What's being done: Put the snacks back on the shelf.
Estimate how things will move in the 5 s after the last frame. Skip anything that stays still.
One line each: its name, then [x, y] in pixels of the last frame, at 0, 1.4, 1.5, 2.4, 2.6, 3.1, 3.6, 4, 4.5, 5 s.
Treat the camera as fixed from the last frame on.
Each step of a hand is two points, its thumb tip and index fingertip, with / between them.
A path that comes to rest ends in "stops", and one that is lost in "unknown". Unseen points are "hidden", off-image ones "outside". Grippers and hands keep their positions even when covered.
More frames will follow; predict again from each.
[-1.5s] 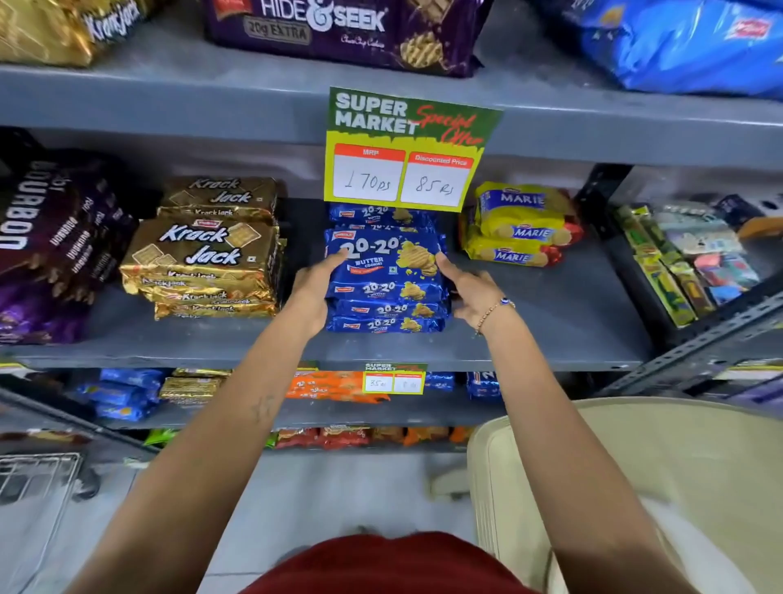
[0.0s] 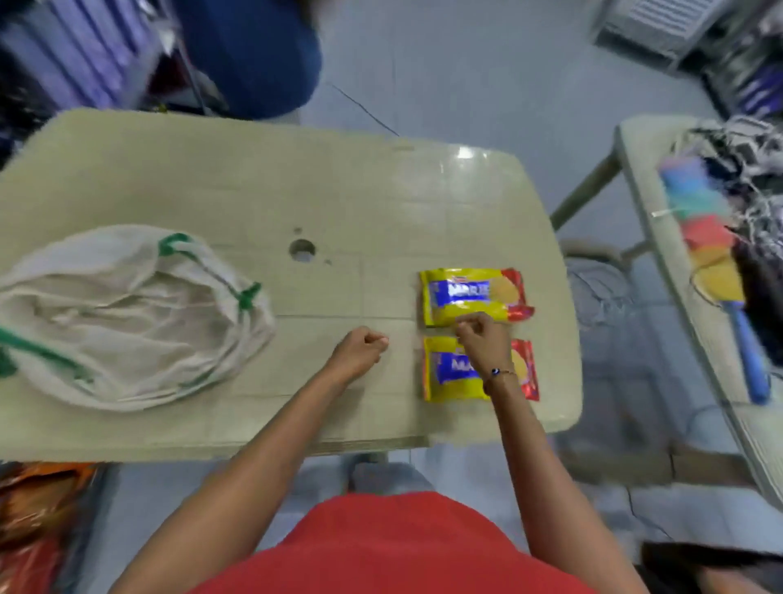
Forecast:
yellow Marie biscuit pack: [477, 370] [482, 280] [482, 282] [277, 283] [99, 337] outside outside outside outside outside
yellow Marie biscuit pack: [475, 296] [484, 314] [484, 316] [296, 326] [129, 387] outside outside outside outside outside
left hand: [386, 342]/[388, 345] [468, 265]/[423, 279] [467, 268]/[450, 289] [236, 296]/[246, 298] outside/[32, 376] outside outside outside outside outside
right hand: [457, 329]/[452, 326] [529, 269]/[517, 286] [529, 272]/[511, 290] [328, 258]/[319, 278] [136, 306]/[145, 323] outside outside outside outside outside

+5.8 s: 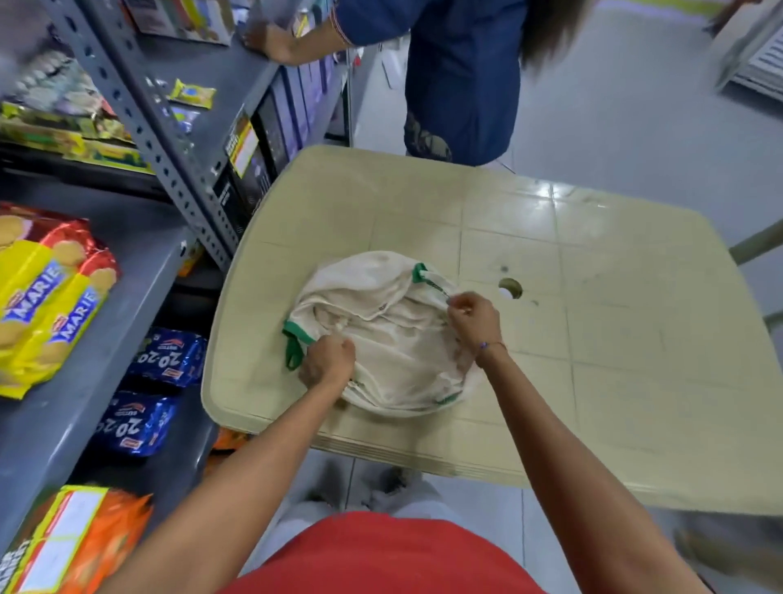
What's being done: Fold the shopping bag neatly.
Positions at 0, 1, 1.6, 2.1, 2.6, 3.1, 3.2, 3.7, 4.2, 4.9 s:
white cloth bag with green handles: [382, 331] [436, 242] [428, 268] [446, 270] [468, 263] [486, 262] [482, 257] [501, 259] [493, 203] [460, 265]
left hand: [347, 340]/[340, 353] [292, 184]/[292, 171] [450, 323]/[437, 298] [387, 185]/[393, 185] [382, 239]/[396, 228] [428, 283]/[398, 288] [443, 327]/[430, 350] [467, 285]/[456, 291] [394, 74]/[391, 67] [309, 305]/[310, 289]
right hand: [451, 311]/[446, 304] [568, 183]/[574, 175] [512, 268]/[508, 270] [527, 286]/[533, 263] [561, 213]/[572, 179] [576, 189]/[569, 169] [568, 191]/[562, 163] [611, 171]/[592, 130] [670, 142]/[667, 122] [565, 367]/[563, 336]

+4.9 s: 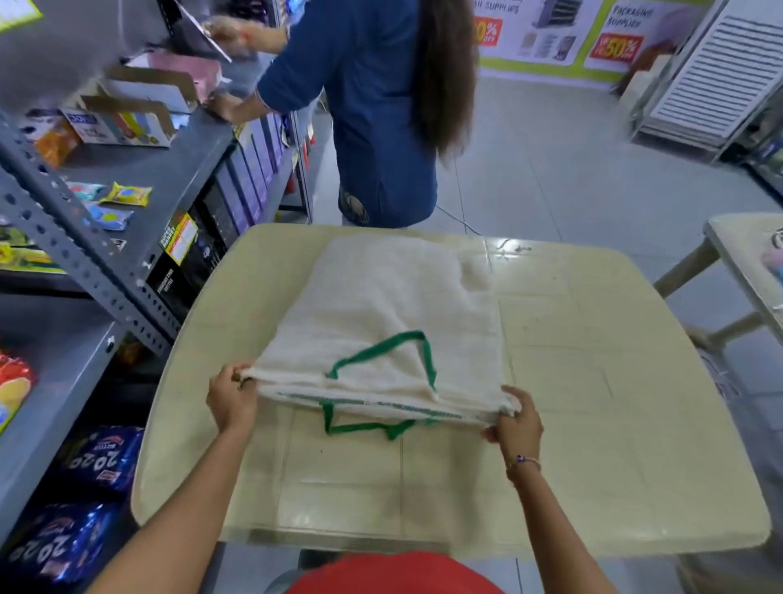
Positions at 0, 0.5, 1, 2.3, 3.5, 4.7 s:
white cloth bag with green handles: [389, 331] [374, 390] [385, 342] [366, 403] [395, 408] [378, 404]
left hand: [247, 386]/[249, 369] [225, 456]/[237, 466] [276, 295]/[277, 298] [288, 415]/[286, 392] [376, 439]/[358, 389] [312, 430]/[299, 418]
right hand: [505, 420]/[499, 388] [485, 498]/[490, 504] [509, 325]/[508, 328] [415, 414]/[428, 408] [374, 374]/[369, 368] [334, 372]/[334, 384]

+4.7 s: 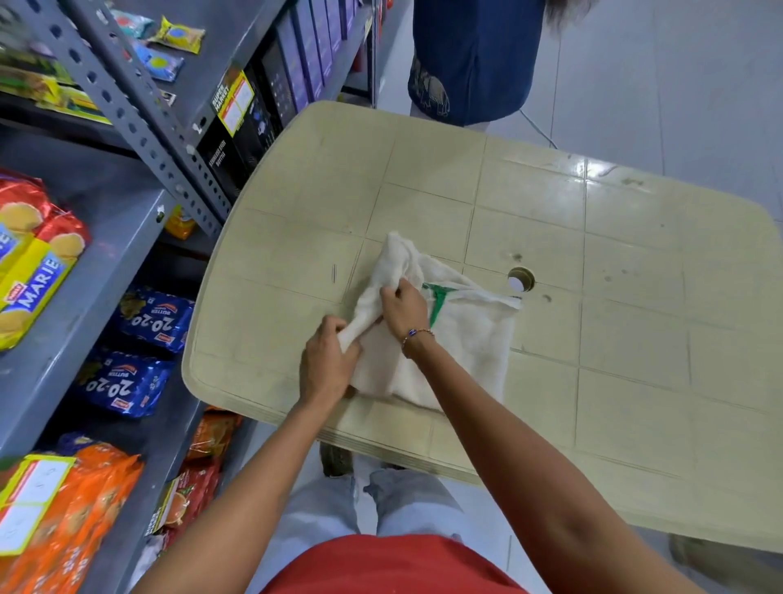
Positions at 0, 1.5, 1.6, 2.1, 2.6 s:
white cloth bag with green handles: [428, 331] [453, 326] [447, 326] [406, 362] [310, 340]
left hand: [355, 342]/[344, 327] [446, 337]/[394, 317] [472, 352]/[421, 327] [387, 347]/[374, 312] [283, 326]/[271, 286]
right hand: [386, 288]/[384, 301] [464, 287]/[448, 266] [461, 292]/[446, 274] [420, 369]/[450, 340] [329, 339]/[362, 312]

